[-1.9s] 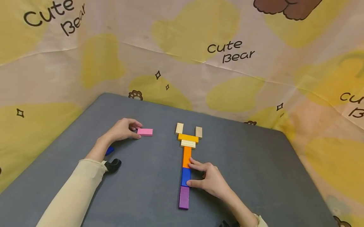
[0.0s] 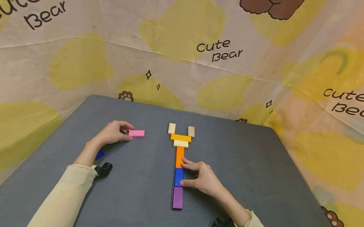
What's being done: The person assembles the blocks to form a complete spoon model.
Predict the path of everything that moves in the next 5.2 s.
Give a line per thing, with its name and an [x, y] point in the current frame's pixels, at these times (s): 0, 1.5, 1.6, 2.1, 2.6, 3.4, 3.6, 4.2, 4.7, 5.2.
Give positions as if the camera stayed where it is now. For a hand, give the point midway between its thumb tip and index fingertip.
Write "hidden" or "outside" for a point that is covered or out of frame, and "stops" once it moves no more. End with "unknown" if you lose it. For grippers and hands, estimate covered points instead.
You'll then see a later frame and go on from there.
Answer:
pink block: [136, 134] [137, 133] [137, 133] [149, 125] [172, 128] [180, 131] stops
left hand: [130, 134] [129, 134] [130, 134] [142, 127] [165, 129] [174, 130] stops

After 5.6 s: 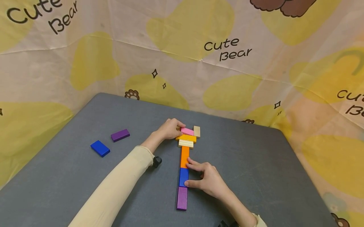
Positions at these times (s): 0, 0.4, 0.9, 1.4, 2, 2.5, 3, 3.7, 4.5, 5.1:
left hand: [181, 130] [181, 131] [180, 130] [175, 125] [174, 125] [174, 125] [141, 128] [116, 134] [113, 136] [113, 136]

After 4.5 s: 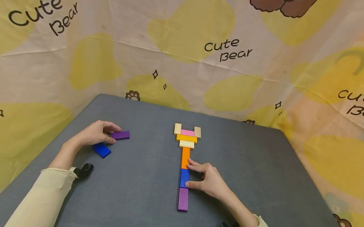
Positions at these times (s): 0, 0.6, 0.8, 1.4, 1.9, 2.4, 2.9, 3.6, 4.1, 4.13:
dark purple block: [121, 136] [120, 135] [120, 135] [122, 133] [155, 124] [183, 124] [187, 126] stops
left hand: [115, 136] [115, 136] [115, 136] [117, 133] [149, 125] [177, 124] [182, 125] stops

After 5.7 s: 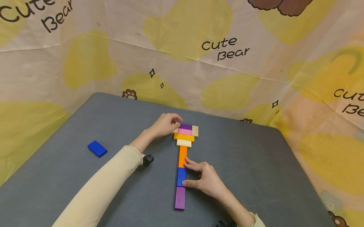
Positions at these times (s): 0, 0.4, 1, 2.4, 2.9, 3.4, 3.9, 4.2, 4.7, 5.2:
blue block: [97, 149] [97, 149] [97, 149] [99, 150] [98, 151] [98, 152] [98, 151] [99, 150] [120, 133] [162, 116]
left hand: [177, 124] [145, 130] [88, 138] [90, 145] [89, 148] [89, 150] [89, 150] [90, 148] [109, 133] [153, 118]

